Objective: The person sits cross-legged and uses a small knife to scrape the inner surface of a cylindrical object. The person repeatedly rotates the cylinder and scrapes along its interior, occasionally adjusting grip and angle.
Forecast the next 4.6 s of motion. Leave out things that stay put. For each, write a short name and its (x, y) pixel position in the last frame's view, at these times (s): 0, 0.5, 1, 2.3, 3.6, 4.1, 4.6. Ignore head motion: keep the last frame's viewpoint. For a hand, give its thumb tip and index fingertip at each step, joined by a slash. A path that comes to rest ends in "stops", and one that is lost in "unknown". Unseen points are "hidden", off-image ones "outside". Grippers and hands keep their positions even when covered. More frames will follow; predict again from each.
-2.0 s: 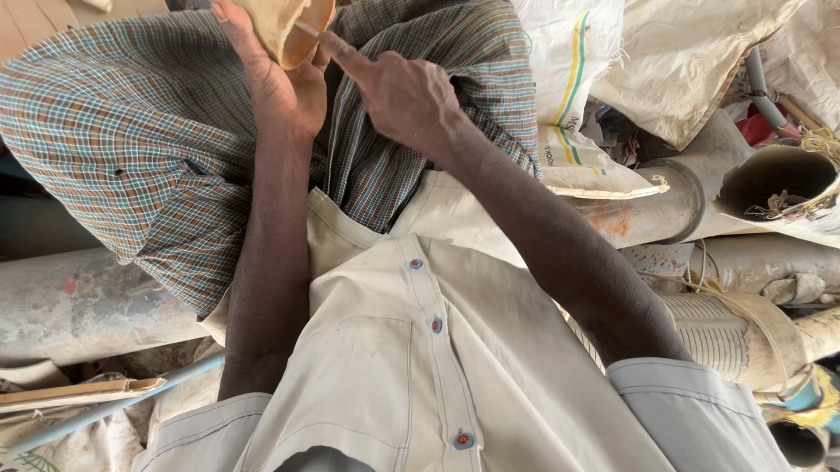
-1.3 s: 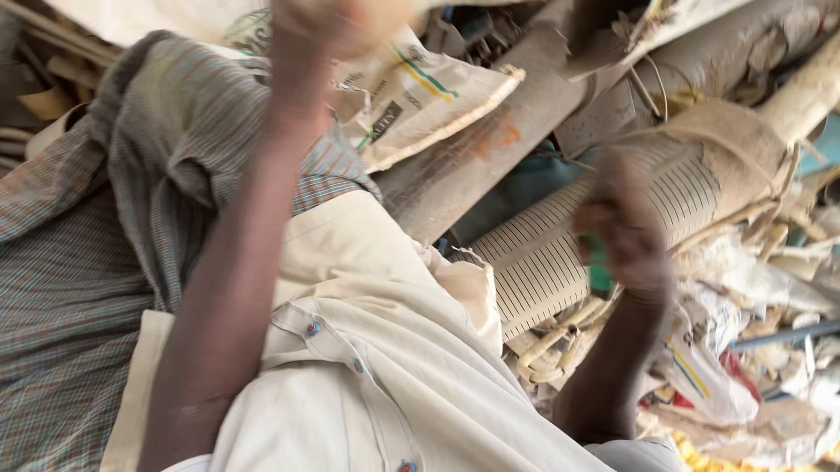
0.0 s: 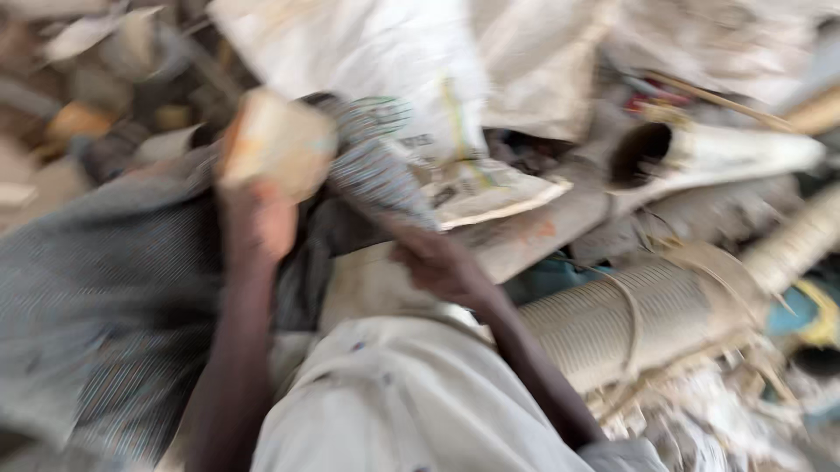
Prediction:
short cream plastic pipe fitting: (277, 144) hidden hidden (150, 195) (138, 206) (138, 216) (146, 169)
green-handled knife: (374, 219) (242, 224) hidden (199, 214) (191, 224) (216, 224) (251, 192)
right hand: (399, 238)/(373, 212) (279, 250)/(255, 217) (250, 259)/(223, 233) (228, 230)/(213, 218) (217, 250)/(210, 238) (221, 262)/(219, 245) (265, 230)/(262, 206)

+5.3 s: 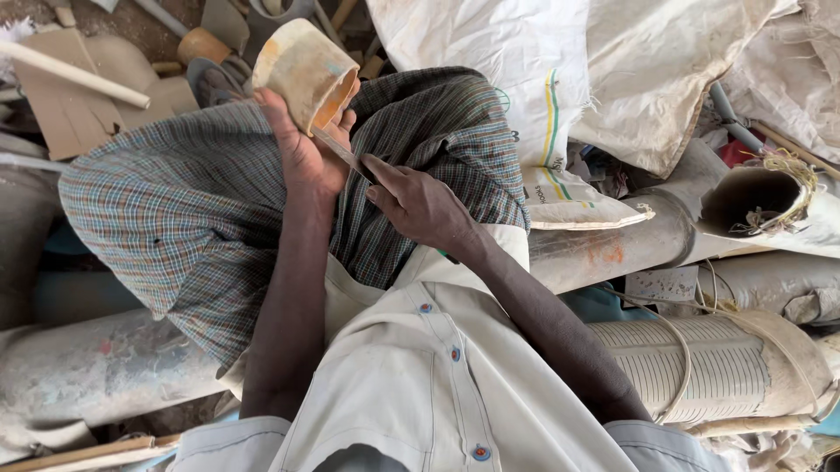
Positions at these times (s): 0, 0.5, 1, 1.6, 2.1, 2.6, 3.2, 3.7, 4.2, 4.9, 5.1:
short cream plastic pipe fitting: (304, 75) (301, 74) (310, 80) (315, 86) (308, 83) (306, 84) (311, 89) (316, 86) (330, 97) (337, 98) (338, 99)
green-handled knife: (364, 169) (361, 162) (389, 146) (402, 148) (399, 140) (384, 165) (392, 148) (381, 156) (399, 177) (409, 154) (403, 156)
left hand: (255, 101)/(304, 64) (259, 105)/(297, 70) (269, 104)/(285, 70) (277, 97)/(284, 76) (283, 97)/(273, 82) (283, 92)/(271, 84) (288, 93)/(272, 78) (280, 99)/(276, 82) (282, 113)/(314, 84) (306, 99)/(310, 77) (316, 100)/(304, 76)
right hand: (381, 180)/(381, 141) (372, 175)/(369, 141) (389, 171)/(390, 139) (399, 174)/(402, 139) (404, 166)/(400, 134) (391, 188)/(385, 160) (396, 176)/(395, 153) (392, 176)/(386, 155) (404, 185)/(394, 165) (417, 170)/(405, 146) (417, 166)/(404, 140)

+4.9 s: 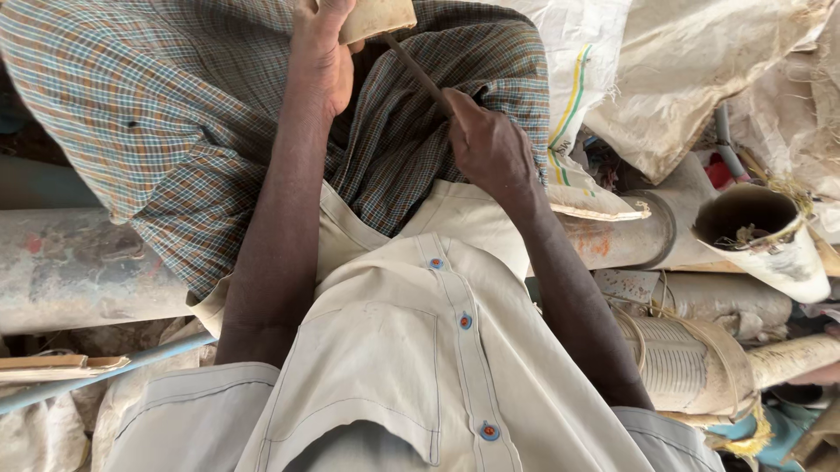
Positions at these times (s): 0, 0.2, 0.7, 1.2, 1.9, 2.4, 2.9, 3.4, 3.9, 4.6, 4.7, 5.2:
short cream plastic pipe fitting: (373, 14) (374, 17) (370, 22) (373, 30) (358, 27) (333, 19) (345, 24) (348, 22) (343, 19) (318, 23) (317, 19) (343, 25)
green-handled knife: (444, 102) (436, 104) (428, 97) (407, 106) (409, 97) (416, 86) (407, 92) (414, 86) (392, 97) (414, 102) (413, 69) (417, 80)
left hand: (344, 3)/outside (354, 8)/outside (360, 12)/outside (362, 18)/outside (347, 7)/outside outside (335, 4)/outside (328, 6)/outside (319, 4)/outside outside (286, 1)/outside (306, 9)/outside
right hand: (448, 123)/(441, 93) (448, 119)/(441, 86) (440, 114)/(436, 87) (427, 121)/(418, 95) (435, 118)/(426, 91) (431, 108)/(427, 79) (429, 113)/(425, 83) (422, 111)/(416, 84) (423, 111)/(414, 86) (426, 108)/(422, 79) (430, 103)/(426, 72) (425, 102)/(423, 68)

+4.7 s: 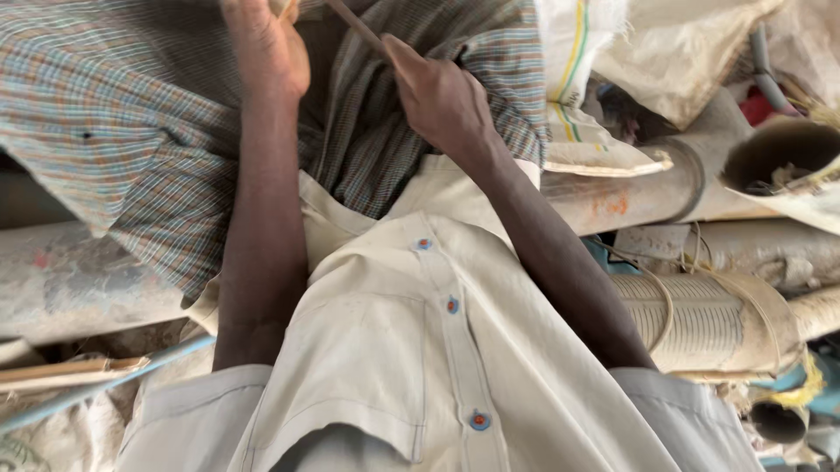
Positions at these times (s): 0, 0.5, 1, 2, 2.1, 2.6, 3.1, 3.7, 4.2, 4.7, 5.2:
short cream plastic pipe fitting: (282, 7) (307, 9) (304, 12) (305, 9) (301, 8) (313, 8) (296, 2) (309, 11) (318, 3) outside (319, 14)
green-handled knife: (383, 49) (390, 60) (388, 59) (370, 85) (367, 95) (369, 88) (368, 81) (370, 40) (371, 37) (372, 34) (372, 30)
right hand: (405, 83)/(398, 50) (401, 82)/(396, 46) (404, 86)/(398, 56) (402, 107)/(391, 74) (397, 110)/(386, 72) (396, 101)/(382, 66) (413, 99)/(397, 73) (404, 77)/(391, 48) (390, 79)/(372, 43) (399, 86)/(377, 47) (390, 76)/(371, 32)

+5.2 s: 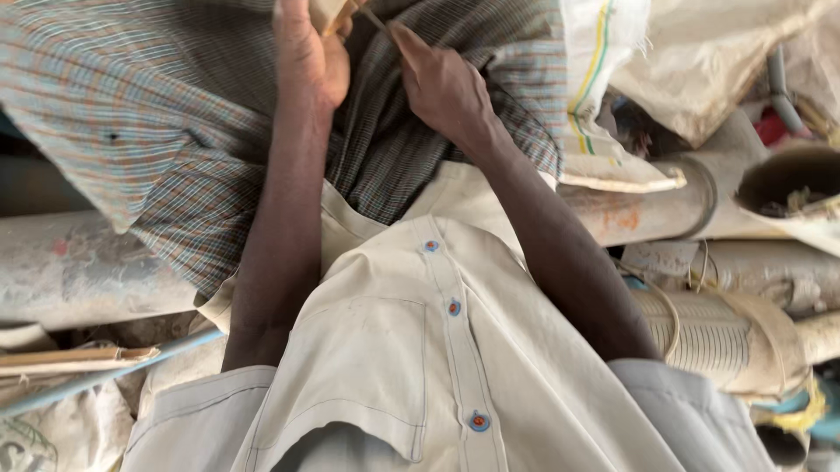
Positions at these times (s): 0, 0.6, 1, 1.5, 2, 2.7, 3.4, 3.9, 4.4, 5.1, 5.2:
short cream plastic pipe fitting: (332, 12) (335, 7) outside (329, 10) outside (322, 9) (337, 7) outside outside outside (335, 4)
green-handled knife: (385, 29) (380, 21) (381, 20) (381, 19) (343, 61) hidden hidden hidden hidden (356, 75) (357, 73)
left hand: outside outside outside outside outside outside outside outside outside outside (293, 3)/outside
right hand: (401, 75)/(383, 31) (401, 66)/(376, 31) (400, 66)/(384, 29) (395, 71)/(380, 35) (383, 70)/(370, 38) (379, 63)/(378, 52) (381, 57)/(385, 49) (385, 63)/(392, 65) (394, 62)/(396, 62) (392, 77)/(396, 73) (398, 72)/(402, 64)

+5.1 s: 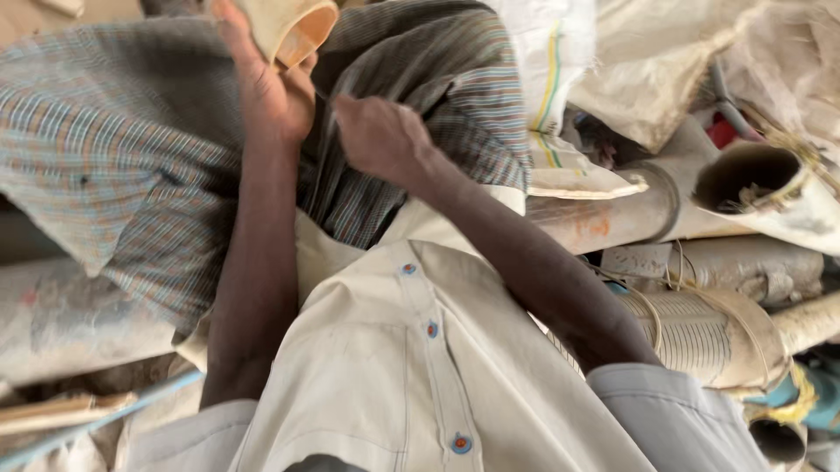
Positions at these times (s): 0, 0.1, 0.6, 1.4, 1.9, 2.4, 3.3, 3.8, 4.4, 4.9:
short cream plastic pipe fitting: (289, 25) (303, 36) (300, 28) (313, 44) (304, 37) (320, 48) (317, 38) (320, 31) (313, 31) (309, 34)
green-handled knife: (328, 101) (328, 99) (329, 91) (343, 66) (330, 100) hidden hidden (349, 97) (360, 121) (355, 90)
left hand: (231, 11)/outside (261, 37)/(286, 7) (242, 16)/outside (243, 33)/(299, 13) (247, 26)/(298, 9) (252, 34)/(301, 22) (275, 37)/(295, 18) (259, 15)/(290, 8) (249, 28)/(283, 8) (237, 27)/(292, 11)
right hand: (363, 101)/(367, 97) (368, 96)/(372, 88) (358, 81)/(363, 74) (360, 90)/(362, 81) (362, 82)/(365, 79) (360, 95)/(364, 87) (372, 105)/(373, 100) (366, 111)/(373, 102) (358, 151)/(361, 105) (364, 134)/(365, 97)

